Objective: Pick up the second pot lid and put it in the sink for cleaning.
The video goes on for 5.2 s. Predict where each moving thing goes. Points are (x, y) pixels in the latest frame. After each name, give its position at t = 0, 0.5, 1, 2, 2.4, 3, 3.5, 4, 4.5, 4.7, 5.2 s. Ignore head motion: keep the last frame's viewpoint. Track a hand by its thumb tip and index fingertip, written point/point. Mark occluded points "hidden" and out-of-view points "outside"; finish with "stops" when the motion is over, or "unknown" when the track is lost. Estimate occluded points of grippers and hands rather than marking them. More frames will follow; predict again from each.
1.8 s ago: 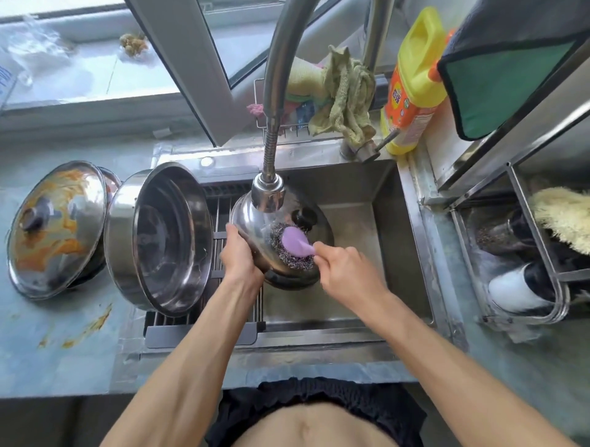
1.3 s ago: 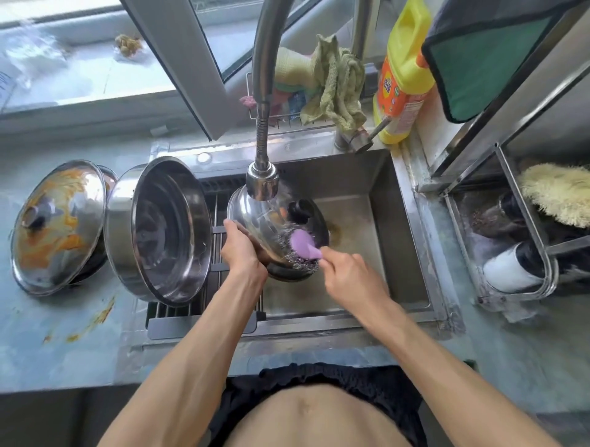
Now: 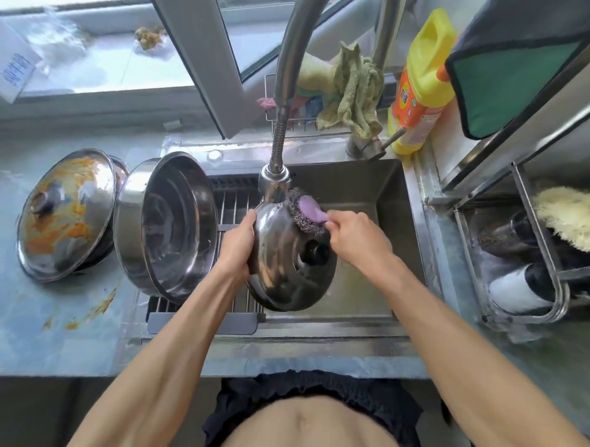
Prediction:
small steel pot lid with black knob: (290, 256) (291, 261) (284, 259) (272, 234) (276, 231) (273, 236) (285, 253) (294, 242) (289, 222) (298, 231) (287, 229)
steel wool scrubber with purple handle: (310, 211) (292, 223) (298, 219) (315, 246) (327, 248) (297, 243) (304, 208) (320, 205) (303, 224) (286, 221) (338, 224)
left hand: (260, 212)/(271, 227) (257, 221)/(264, 227) (245, 227)/(253, 231) (226, 218)/(239, 221) (234, 221)/(235, 228) (233, 215)/(250, 233) (253, 203)/(269, 221) (254, 202)/(270, 213) (247, 200)/(264, 210) (257, 194)/(270, 209) (237, 205)/(254, 209)
right hand: (330, 222)/(329, 226) (316, 227)/(311, 227) (322, 221)/(322, 228) (331, 260)/(328, 265) (343, 263)/(337, 262) (315, 256)/(315, 260) (323, 219)/(322, 224) (335, 211)/(339, 228) (322, 227)/(323, 231) (307, 225)/(308, 230) (354, 234)/(350, 247)

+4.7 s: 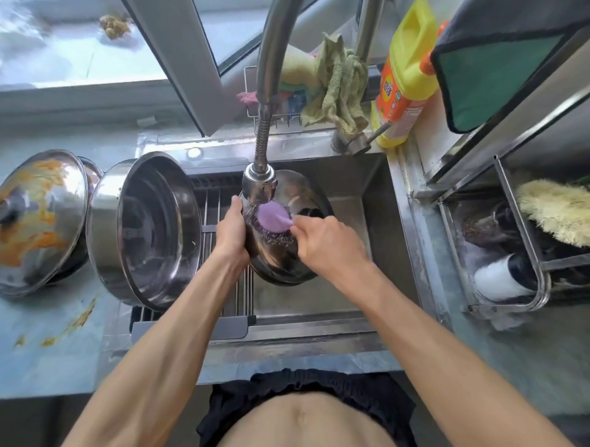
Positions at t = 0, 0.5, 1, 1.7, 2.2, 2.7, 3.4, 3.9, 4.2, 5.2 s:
small steel pot lid with black knob: (287, 229) (276, 227) (284, 245) (282, 233) (267, 227) (281, 245) (274, 232) (279, 254) (275, 257) (276, 226)
steel wool scrubber with purple handle: (275, 220) (328, 221) (288, 208) (291, 232) (323, 225) (290, 212) (310, 246) (297, 190) (275, 216) (341, 234)
left hand: (243, 192)/(257, 207) (223, 204)/(240, 208) (245, 207)/(260, 224) (239, 203)/(255, 220) (215, 200)/(234, 213) (243, 200)/(262, 229) (231, 213)/(246, 224) (254, 209)/(249, 248) (238, 208)/(248, 243) (228, 215)/(240, 214)
right hand: (297, 224)/(298, 228) (344, 230)/(340, 243) (308, 216)/(309, 220) (310, 245)/(311, 247) (339, 236)/(337, 247) (307, 221)/(311, 228) (328, 257)/(326, 262) (320, 197)/(322, 202) (298, 215)/(302, 217) (358, 246)/(355, 259)

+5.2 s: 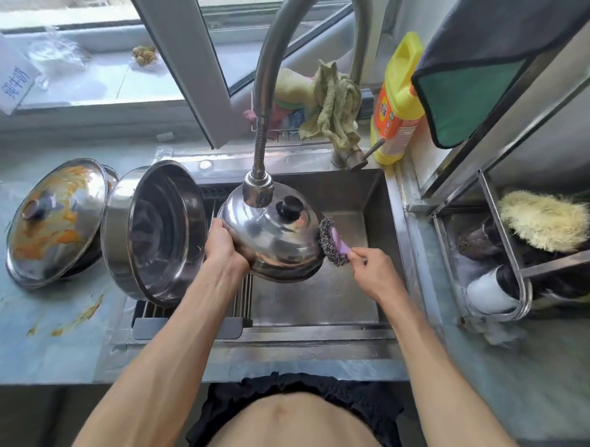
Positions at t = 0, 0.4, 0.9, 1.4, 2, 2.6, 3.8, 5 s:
small steel pot lid with black knob: (273, 231) (276, 227) (292, 248) (267, 236) (235, 227) (235, 230) (271, 263) (275, 260)
steel wool scrubber with purple handle: (336, 242) (321, 253) (305, 230) (338, 230) (281, 216) (271, 227) (274, 227) (299, 206)
left hand: (229, 219)/(240, 219) (233, 221)/(254, 214) (249, 212)/(266, 225) (210, 225)/(234, 222) (186, 211)/(207, 224) (195, 208)/(212, 224) (258, 232)/(251, 258) (237, 230)/(251, 235)
right hand: (352, 254)/(348, 267) (339, 266)/(328, 252) (326, 241)/(328, 247) (349, 246)/(344, 260) (294, 222)/(296, 239) (288, 235)/(289, 254) (294, 223)/(298, 224) (308, 208)/(312, 219)

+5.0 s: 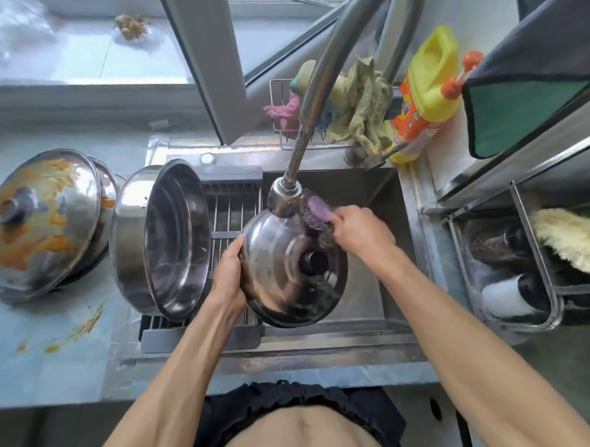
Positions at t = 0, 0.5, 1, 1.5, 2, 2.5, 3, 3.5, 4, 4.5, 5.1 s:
small steel pot lid with black knob: (293, 267) (283, 258) (267, 237) (267, 240) (268, 246) (289, 269) (284, 275) (288, 265) (282, 234) (279, 243) (298, 265)
steel wool scrubber with purple handle: (319, 212) (336, 225) (321, 242) (296, 257) (273, 256) (285, 245) (282, 235) (338, 224) (345, 262) (288, 253) (328, 204)
left hand: (252, 237)/(267, 241) (238, 232)/(255, 233) (221, 221)/(231, 221) (230, 234)/(226, 246) (237, 237)/(238, 249) (257, 228)/(272, 242) (264, 224)/(273, 248) (249, 227)/(261, 234) (244, 225)/(255, 219) (245, 206)/(277, 222) (261, 231)/(270, 260)
right hand: (330, 214)/(332, 224) (350, 229)/(353, 247) (331, 243)/(342, 270) (313, 265)/(318, 285) (292, 265)/(296, 271) (308, 248)/(312, 252) (308, 238)/(308, 235) (348, 227)/(360, 248) (354, 277)/(348, 293) (303, 265)/(309, 265) (333, 195)/(345, 204)

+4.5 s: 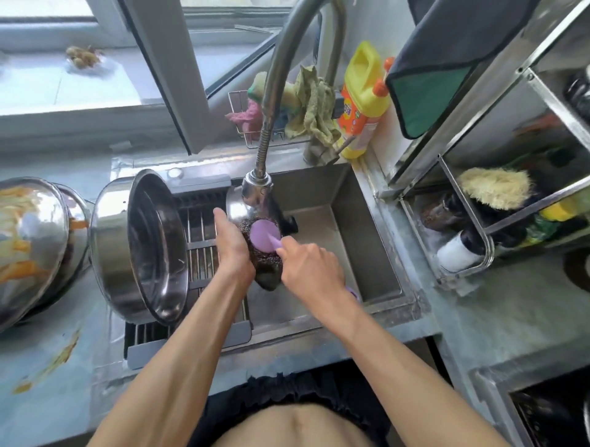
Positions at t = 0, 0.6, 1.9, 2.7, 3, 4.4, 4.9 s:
small steel pot lid with black knob: (256, 234) (277, 251) (274, 228) (276, 241) (273, 237) (259, 244) (296, 250)
steel wool scrubber with purple handle: (266, 238) (295, 193) (329, 240) (327, 221) (326, 219) (316, 211) (358, 208)
left hand: (221, 201)/(252, 217) (238, 225)/(250, 252) (231, 232)/(250, 222) (247, 209)/(266, 221) (236, 215)/(260, 221) (213, 257)/(214, 252) (295, 243)/(289, 244)
right hand: (282, 245)/(287, 246) (299, 183)/(310, 193) (340, 256)/(335, 266) (304, 220)/(316, 234) (306, 220)/(312, 236) (310, 222)/(310, 232) (342, 199)/(345, 221)

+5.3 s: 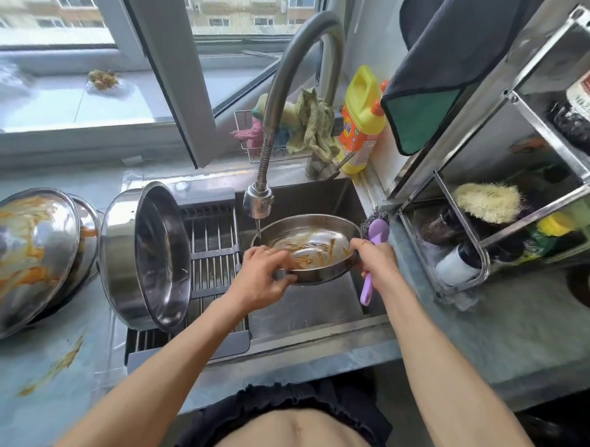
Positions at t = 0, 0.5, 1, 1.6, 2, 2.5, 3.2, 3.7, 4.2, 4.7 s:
small steel pot lid with black knob: (307, 249) (281, 260) (300, 262) (299, 259) (288, 253) (298, 262) (302, 260) (289, 254) (303, 265) (303, 260)
steel wool scrubber with purple handle: (377, 235) (353, 234) (273, 254) (270, 249) (262, 243) (270, 254) (282, 254) (273, 254) (292, 265) (285, 267)
left hand: (294, 280)/(290, 271) (238, 276)/(240, 246) (252, 269)/(260, 241) (252, 254)/(259, 230) (245, 245)/(252, 221) (258, 251)/(272, 225) (262, 250)/(269, 224) (252, 245)/(259, 222) (266, 253)/(273, 225) (265, 250)/(264, 221)
right hand: (350, 247)/(355, 254) (348, 244)/(351, 256) (294, 261)/(288, 262) (293, 258)/(282, 255) (285, 249)/(271, 243) (293, 263)/(279, 255) (302, 260)/(287, 249) (293, 262)/(277, 252) (319, 276)/(300, 267) (307, 278)/(291, 264)

